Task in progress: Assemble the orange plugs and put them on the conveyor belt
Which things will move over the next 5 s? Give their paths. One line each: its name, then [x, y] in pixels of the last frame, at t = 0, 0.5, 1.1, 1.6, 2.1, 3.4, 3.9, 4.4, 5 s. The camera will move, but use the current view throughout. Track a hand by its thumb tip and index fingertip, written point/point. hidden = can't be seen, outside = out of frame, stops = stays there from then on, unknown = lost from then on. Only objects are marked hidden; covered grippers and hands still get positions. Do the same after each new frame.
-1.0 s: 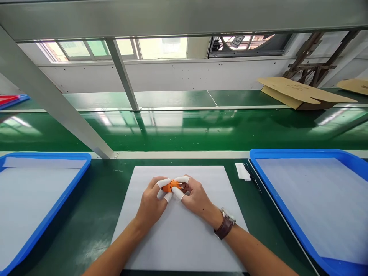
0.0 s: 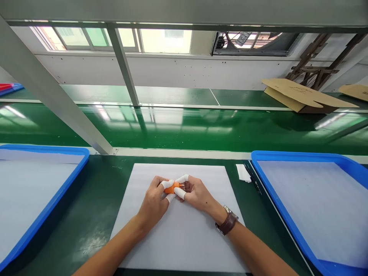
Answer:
orange plug: [172, 188] [172, 185] [171, 187] [173, 188] [173, 187] [62, 154] [54, 170] hidden hidden
left hand: [170, 191]/[175, 183] [169, 190]/[173, 180] [167, 190]/[173, 181] [166, 191]/[176, 182] [169, 190]/[177, 183] [78, 157]/[65, 152] [57, 174]/[42, 170] unknown

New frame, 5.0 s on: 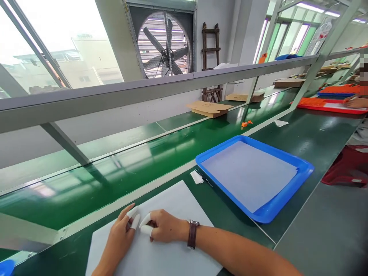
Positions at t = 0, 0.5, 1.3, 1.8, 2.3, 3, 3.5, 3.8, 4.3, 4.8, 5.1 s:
left hand: [133, 223]/[136, 222] [130, 227]/[138, 219] [129, 205]/[132, 216] [143, 219]/[136, 234] [146, 224]/[147, 222] [147, 221]/[146, 226] [147, 221]/[149, 224] [145, 218]/[146, 230] [147, 222]/[148, 229] stops
right hand: [148, 231]/[145, 235] [140, 237]/[144, 242] [134, 206]/[136, 222] [133, 211]/[130, 213] [132, 212]/[130, 216] stops

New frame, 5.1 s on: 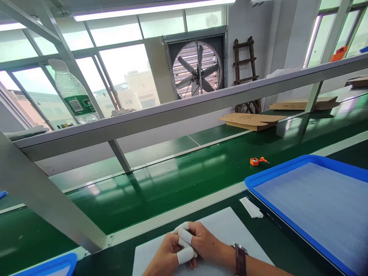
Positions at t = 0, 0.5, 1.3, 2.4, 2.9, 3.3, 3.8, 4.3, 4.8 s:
orange plug: [256, 161] [256, 161] [256, 161] [256, 161] [256, 161] [251, 172] [249, 233] [181, 256] [168, 258]
left hand: [197, 253]/[198, 264] [197, 252]/[198, 263] [196, 250]/[195, 263] [203, 254]/[202, 261] [210, 187]/[205, 180] [218, 182]/[218, 173] [202, 239]/[194, 225] [176, 253]/[176, 240] [171, 248]/[173, 239]
right hand: [177, 234]/[175, 241] [177, 233]/[175, 239] [179, 232]/[176, 237] [189, 226]/[192, 234] [194, 231]/[197, 234] unknown

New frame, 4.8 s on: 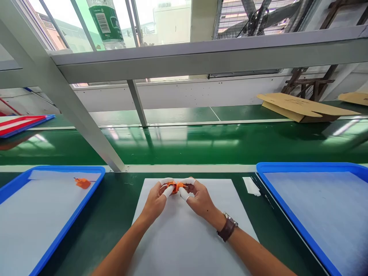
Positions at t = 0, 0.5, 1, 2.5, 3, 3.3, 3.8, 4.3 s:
orange plug: [175, 187] [175, 186] [176, 190] [67, 175] [66, 194] [61, 196] [61, 196] hidden
left hand: [173, 186]/[175, 181] [176, 192]/[176, 181] [175, 195]/[178, 186] [82, 175]/[76, 171] [63, 186]/[64, 186] [101, 173]/[96, 165] [189, 170]/[187, 168] [184, 167]/[185, 167]
right hand: [182, 190]/[179, 184] [182, 189]/[178, 184] [181, 192]/[178, 189] [181, 191]/[179, 191] [181, 194]/[180, 192] [182, 196]/[180, 192] [187, 185]/[184, 185] [196, 168]/[192, 172]

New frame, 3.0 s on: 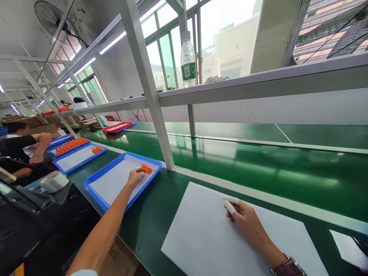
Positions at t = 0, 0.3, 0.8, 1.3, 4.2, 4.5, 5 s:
left hand: [143, 164]/[143, 165] [165, 163]/[162, 156] [237, 184]/[235, 182] [232, 179]/[233, 180] [250, 204]/[237, 205] [246, 197]/[233, 203] [246, 194]/[247, 200]
right hand: [226, 205]/[224, 203] [226, 206]/[224, 202] [233, 197]/[230, 197] [247, 184]/[241, 186] [237, 187]/[232, 186] [238, 186]/[233, 189] [246, 183]/[243, 196]

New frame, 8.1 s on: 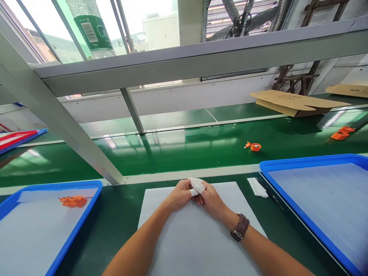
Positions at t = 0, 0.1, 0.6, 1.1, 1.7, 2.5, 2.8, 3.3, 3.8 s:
orange plug: [254, 147] [254, 147] [254, 147] [254, 147] [254, 147] [227, 147] [225, 157] [203, 188] [190, 199]
left hand: [205, 193]/[205, 190] [204, 196]/[204, 192] [203, 197]/[204, 193] [202, 196]/[203, 191] [202, 186]/[201, 183] [216, 151]/[217, 148] [205, 159]/[210, 152] [192, 190]/[190, 179] [183, 200]/[187, 189]
right hand: [193, 183]/[190, 187] [192, 184]/[190, 185] [193, 185]/[189, 184] [191, 183]/[188, 183] [200, 175]/[199, 185] [197, 184]/[195, 181] [215, 166]/[206, 167] [200, 184]/[193, 180] [192, 201]/[190, 188]

